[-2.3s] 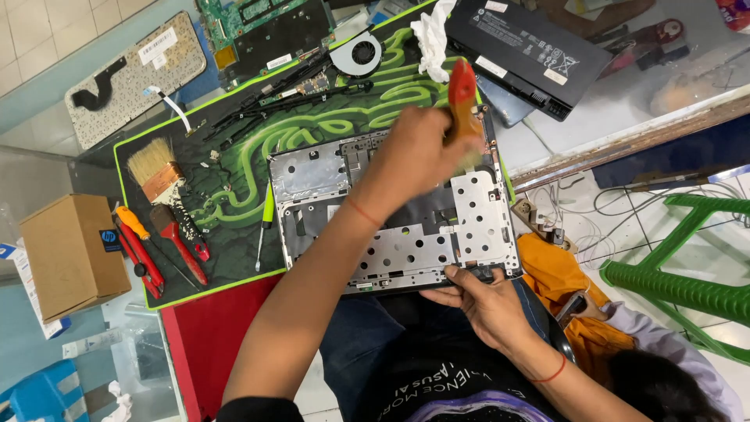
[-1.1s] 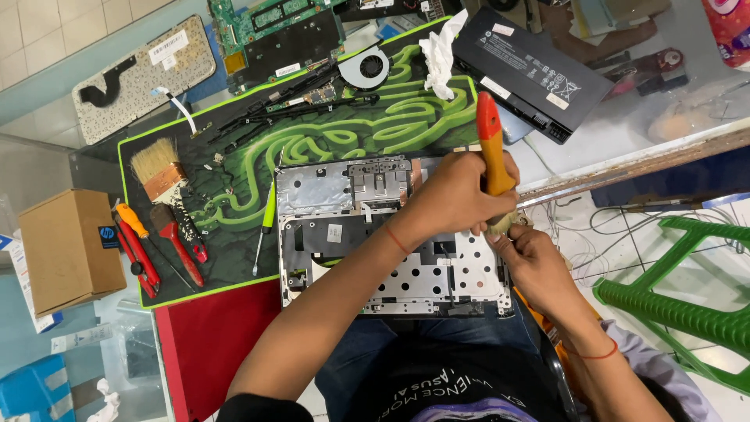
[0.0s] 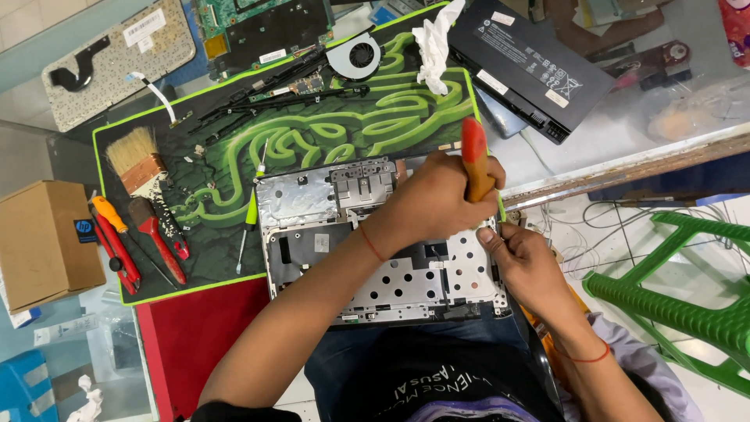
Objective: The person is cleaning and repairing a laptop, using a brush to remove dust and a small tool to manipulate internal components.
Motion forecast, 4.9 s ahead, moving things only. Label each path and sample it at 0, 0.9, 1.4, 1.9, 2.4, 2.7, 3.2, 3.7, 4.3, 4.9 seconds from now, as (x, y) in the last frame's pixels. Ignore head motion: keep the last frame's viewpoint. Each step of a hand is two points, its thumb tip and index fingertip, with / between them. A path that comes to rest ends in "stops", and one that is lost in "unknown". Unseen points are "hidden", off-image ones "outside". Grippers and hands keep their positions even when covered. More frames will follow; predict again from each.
yellow paintbrush with red handle tip: (477, 173) (458, 131) (424, 113) (190, 230) (231, 206) stops
opened laptop chassis: (384, 241) (386, 240) (385, 240) (438, 244) (431, 236) (467, 231) (487, 238) (461, 246) (413, 242) (403, 240)
thin metal pry tool: (244, 244) (244, 244) (244, 244) (244, 244) (244, 244) (246, 216) (229, 216) (304, 220) (294, 212) (278, 199)
lime green screwdriver: (254, 200) (254, 200) (254, 200) (254, 200) (254, 200) (254, 200) (254, 200) (275, 201) (266, 179) (266, 179)
metal tweezers: hidden hidden hidden hidden hidden (227, 274) (227, 274) (307, 201) (285, 179) (285, 179)
left hand: (495, 193)/(499, 184) (477, 141)/(485, 139) (438, 137)/(412, 149) (208, 267)/(184, 284) (222, 235)/(206, 214) (246, 239)/(241, 242) (233, 252)/(235, 247) (304, 235)/(301, 225) (269, 200)/(263, 209) (322, 194)/(352, 194)
right hand: (490, 228)/(494, 262) (483, 229)/(518, 258) (484, 230)/(515, 262) (536, 225)/(541, 264) (533, 224)/(540, 257) (573, 223)/(557, 223) (601, 231)/(595, 244) (580, 237)/(593, 274) (520, 224)/(541, 261) (497, 215)/(492, 247)

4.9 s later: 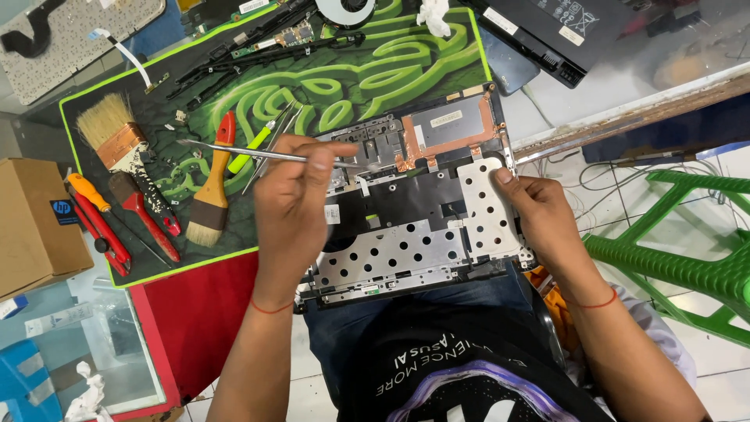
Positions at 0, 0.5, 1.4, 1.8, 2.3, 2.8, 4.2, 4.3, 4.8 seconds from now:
opened laptop chassis: (404, 205) (395, 198) stops
thin metal pry tool: (272, 155) (446, 200) (475, 213) (476, 213) (485, 210) (486, 212) (494, 215) stops
left hand: (321, 148)/(353, 150) (476, 176)/(481, 161) (487, 190)/(483, 171) (486, 189)/(481, 171) (489, 181)/(486, 167) (493, 182)/(488, 168) (495, 184)/(488, 171) (500, 191)/(493, 178) (496, 195)/(494, 175)

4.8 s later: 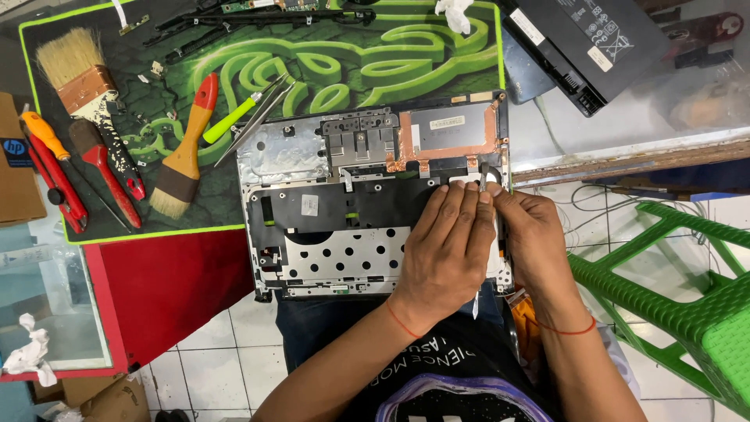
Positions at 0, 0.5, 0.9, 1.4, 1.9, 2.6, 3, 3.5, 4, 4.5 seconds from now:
thin metal pry tool: (480, 240) (480, 238) (479, 241) (478, 242) (480, 244) (455, 244) (413, 194) (415, 181) (413, 178) (409, 177)
left hand: (487, 220)/(488, 198) (487, 215)/(486, 198) (488, 216)/(485, 199) (488, 214)/(485, 199) (491, 215)/(488, 202) (479, 210)/(482, 205) (458, 184)/(463, 177) (461, 172)/(468, 168) stops

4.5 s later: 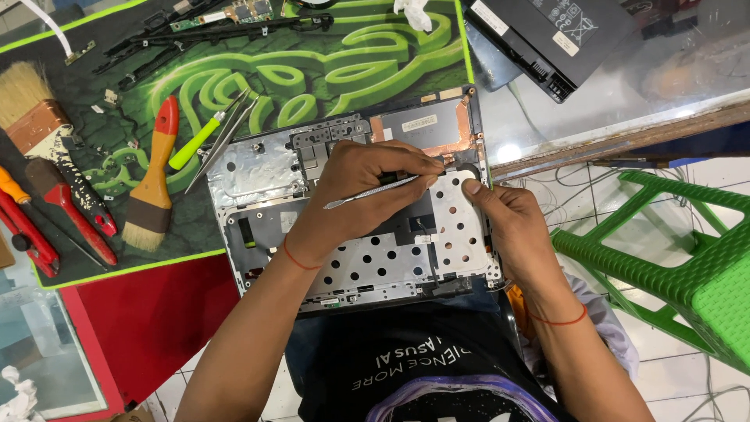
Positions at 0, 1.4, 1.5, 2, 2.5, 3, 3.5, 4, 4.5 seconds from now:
thin metal pry tool: (384, 188) (417, 187) (424, 198) (426, 201) (438, 209) (440, 212) (444, 218) (450, 217) (451, 218)
left hand: (433, 181)/(440, 173) (457, 167)/(463, 162) (460, 175)/(464, 174) (456, 177)/(461, 179) (462, 180)/(460, 186) (463, 184)/(462, 189) (469, 193)/(469, 190) (472, 196)/(472, 187) (472, 196)/(474, 184)

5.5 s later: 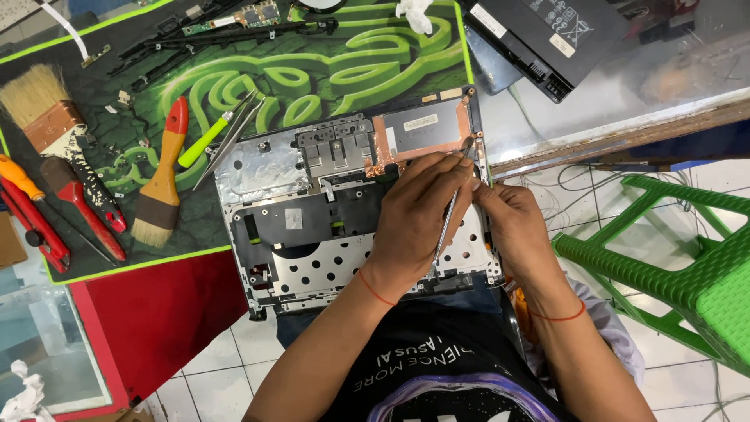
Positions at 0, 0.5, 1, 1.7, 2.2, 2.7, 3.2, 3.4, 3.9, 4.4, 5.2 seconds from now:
thin metal pry tool: (454, 202) (460, 203) (464, 205) (464, 180) (462, 183) (447, 200) (451, 198) (451, 200) (453, 202) (453, 201) (437, 195)
left hand: (471, 184)/(471, 171) (480, 170)/(474, 157) (486, 174)/(481, 161) (485, 150)/(479, 141) (482, 156)/(476, 147) (472, 172)/(468, 163) (475, 172)/(471, 159) (474, 170)/(469, 157) (470, 168)/(468, 158) (471, 166)/(469, 159) (462, 171)/(461, 161)
right hand: (477, 188)/(473, 218) (473, 185)/(472, 218) (477, 187)/(476, 222) (473, 191)/(480, 222) (474, 187)/(474, 221) (473, 185)/(467, 217) (467, 182)/(461, 213) (473, 185)/(468, 217) (469, 181)/(468, 214) (469, 175)/(464, 210) (465, 174)/(460, 207)

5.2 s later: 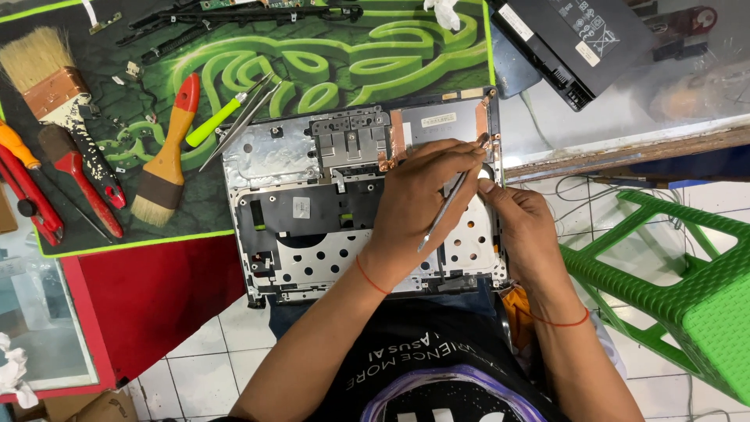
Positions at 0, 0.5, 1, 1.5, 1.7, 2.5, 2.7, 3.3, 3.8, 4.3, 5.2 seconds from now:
thin metal pry tool: (452, 193) (444, 181) (448, 184) (448, 169) (454, 160) (448, 153) (449, 159) (451, 157) (461, 164) (478, 176) (481, 178)
left hand: (480, 171)/(480, 161) (476, 157)/(479, 151) (478, 159)/(480, 155) (480, 140)/(485, 131) (479, 138)/(485, 125) (477, 129)/(481, 114) (476, 138)/(480, 123) (481, 126)/(483, 113) (483, 132)/(488, 119) (499, 159)/(493, 128) (489, 162)/(490, 129)
right hand: (478, 175)/(471, 208) (483, 184)/(477, 218) (485, 182)/(480, 216) (485, 182)/(482, 220) (483, 182)/(484, 221) (482, 182)/(482, 221) (480, 183)/(475, 220) (482, 180)/(481, 218) (479, 180)/(474, 217) (484, 181)/(477, 214) (485, 183)/(486, 223)

